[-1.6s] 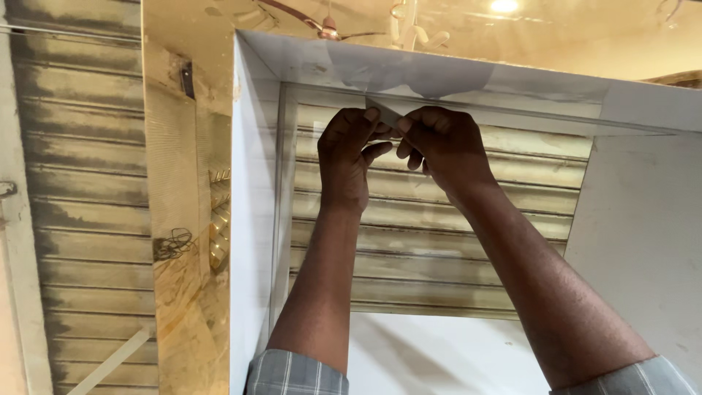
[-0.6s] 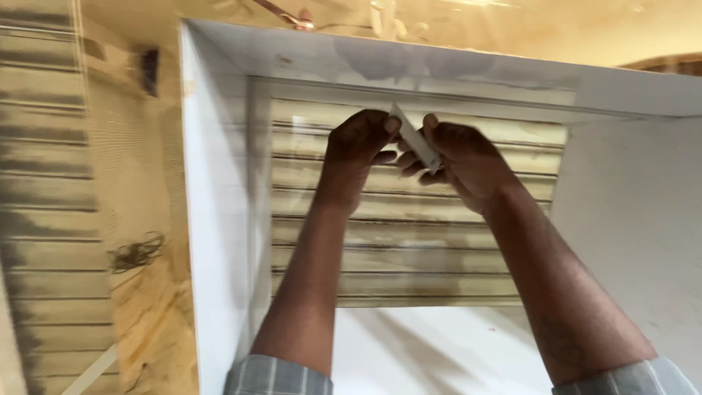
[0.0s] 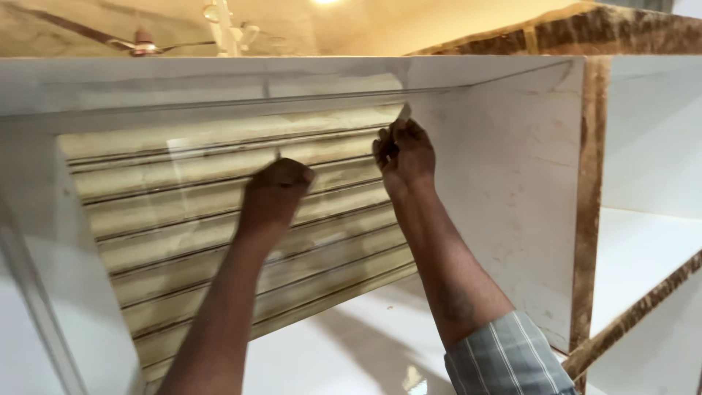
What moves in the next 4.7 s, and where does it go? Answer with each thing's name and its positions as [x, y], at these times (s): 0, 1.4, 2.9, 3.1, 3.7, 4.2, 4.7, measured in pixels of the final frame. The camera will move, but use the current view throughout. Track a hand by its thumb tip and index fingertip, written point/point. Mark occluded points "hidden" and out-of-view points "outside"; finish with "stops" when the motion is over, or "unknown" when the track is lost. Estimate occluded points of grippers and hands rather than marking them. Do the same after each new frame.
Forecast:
flat metal cutter blade: [401, 117] [411, 113] [313, 124] [287, 124] [224, 135] [163, 140] [105, 154]
left hand: [313, 177]/[313, 179] [368, 281]/[355, 273] [300, 176]/[304, 187] [263, 155]/[280, 165] [202, 145]/[216, 140] [220, 147]/[232, 146] [215, 154]/[229, 151]
right hand: [399, 127]/[398, 119] [427, 95]/[437, 87] [326, 109]/[343, 99] [297, 113]/[315, 101] [239, 119]/[260, 106] [180, 120]/[203, 106] [121, 129]/[144, 113]

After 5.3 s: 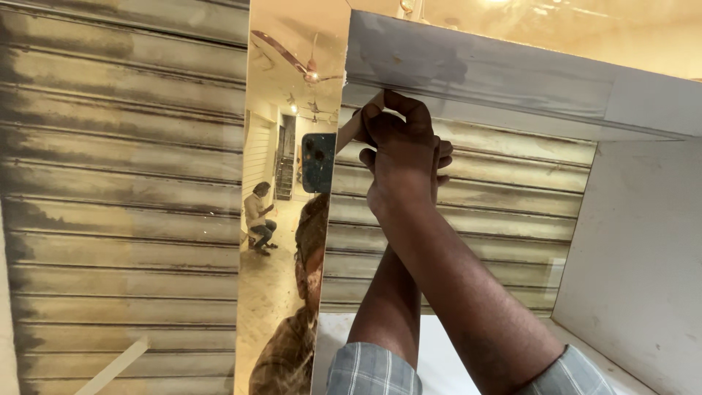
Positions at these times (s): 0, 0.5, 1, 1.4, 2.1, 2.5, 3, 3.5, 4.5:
flat metal cutter blade: [353, 126] [346, 113] [339, 99] [336, 99] [332, 96] [329, 94] [330, 95] [332, 96] [384, 101]
left hand: [431, 148]/[437, 152] [431, 148]/[437, 156] [432, 153]/[437, 164] [434, 154]/[438, 168] [438, 154]/[442, 173] [440, 152]/[447, 167] [443, 153]/[444, 163] [442, 155]/[444, 177] [430, 164]/[433, 176]
right hand: [371, 113]/[381, 97] [369, 134]/[352, 133] [344, 108]/[340, 111] [335, 99]/[334, 111] [334, 99]/[332, 109] [339, 99]/[332, 101] [339, 100]/[336, 107] [343, 104]/[337, 103] [395, 107]/[389, 110]

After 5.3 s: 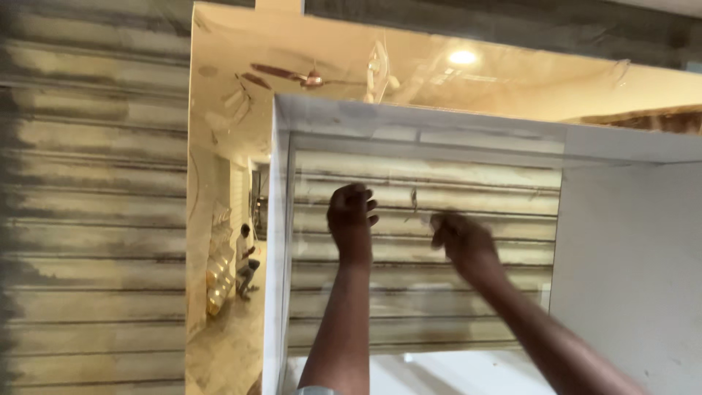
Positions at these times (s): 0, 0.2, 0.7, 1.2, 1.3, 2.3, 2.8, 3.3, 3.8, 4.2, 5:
flat metal cutter blade: [429, 221] [426, 282] [453, 283] [480, 284] [497, 273] [505, 292] [496, 285] [505, 357] [504, 388] [504, 384] [517, 184]
left hand: [362, 190]/[362, 186] [342, 184]/[334, 176] [336, 170]/[302, 159] [380, 174]/[382, 172] [417, 191]/[421, 189] [447, 288]/[439, 289] [440, 296]/[435, 293] [447, 302]/[442, 293] [454, 322]/[444, 316] [464, 326]/[454, 324] [508, 171]/[508, 173]
right hand: [437, 229]/[432, 226] [430, 286]/[426, 278] [438, 316]/[439, 312] [486, 285]/[478, 291] [503, 279]/[493, 281] [518, 293]/[515, 292] [504, 293]/[508, 294] [500, 344]/[499, 346] [492, 380]/[495, 377] [493, 376]/[492, 371] [540, 170]/[544, 161]

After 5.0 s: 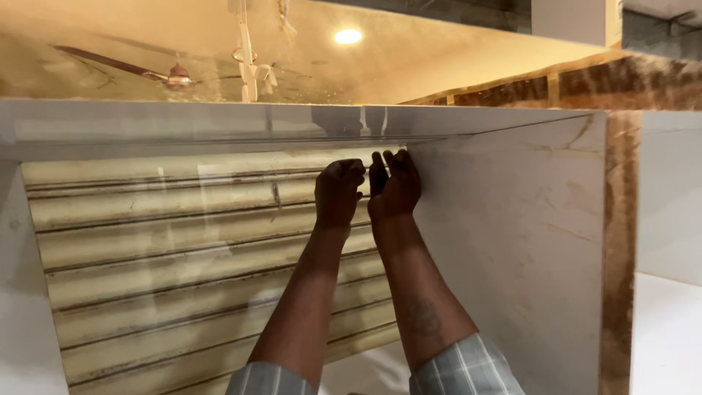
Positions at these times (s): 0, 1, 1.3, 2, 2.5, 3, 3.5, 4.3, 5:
flat metal cutter blade: [377, 176] [385, 165] [374, 177] [366, 180] [365, 181] [365, 185] [367, 181] hidden hidden
left hand: [359, 165]/[362, 166] [356, 154]/[360, 155] [354, 157]/[358, 158] [354, 161]/[362, 164] [355, 164]/[362, 165] [356, 164]/[363, 165] [360, 163]/[370, 165] [370, 159]/[377, 162] [374, 159]/[382, 160]
right hand: [395, 158]/[400, 148] [398, 148]/[397, 155] [392, 155]/[396, 148] [381, 161]/[399, 147] [374, 163]/[391, 147] [377, 165]/[397, 150] [377, 165]/[408, 149] [379, 160]/[402, 151] [383, 157]/[404, 147]

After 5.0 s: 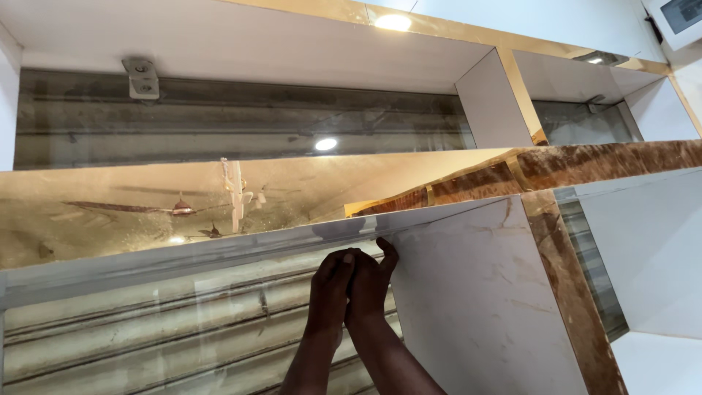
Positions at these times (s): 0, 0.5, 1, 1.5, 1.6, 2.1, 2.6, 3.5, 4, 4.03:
left hand: [348, 260]/[357, 258] [399, 244]/[388, 245] [387, 244]/[385, 252] [366, 259]/[367, 262] [369, 257]/[370, 262] [367, 254]/[373, 254] [381, 248]/[388, 249] [373, 251]/[379, 249] stops
right hand: [357, 255]/[375, 241] [370, 272]/[360, 268] [389, 265]/[381, 260] [392, 244]/[392, 244] [393, 244]/[393, 243] [391, 251]/[390, 251] [403, 252]/[398, 251] [392, 248]/[391, 245] [392, 241]/[391, 246] [393, 241]/[392, 246]

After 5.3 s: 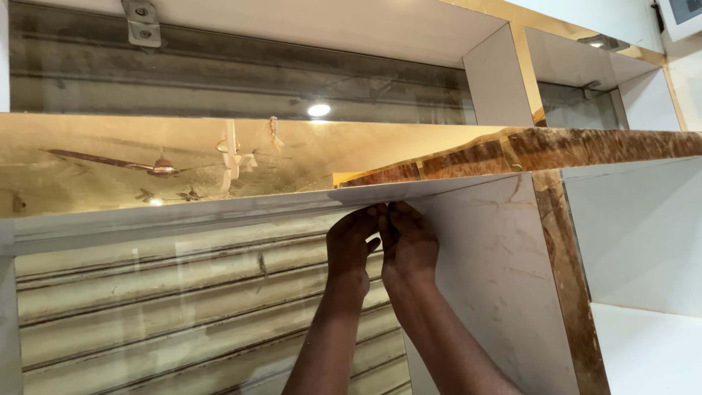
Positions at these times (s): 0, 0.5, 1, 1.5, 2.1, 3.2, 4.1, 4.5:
left hand: [371, 215]/[376, 211] [372, 215]/[377, 210] [375, 213]/[379, 212] [385, 210]/[391, 211] [383, 214]/[389, 214] [373, 219]/[379, 212] [374, 211]/[378, 214] [374, 212]/[377, 213]

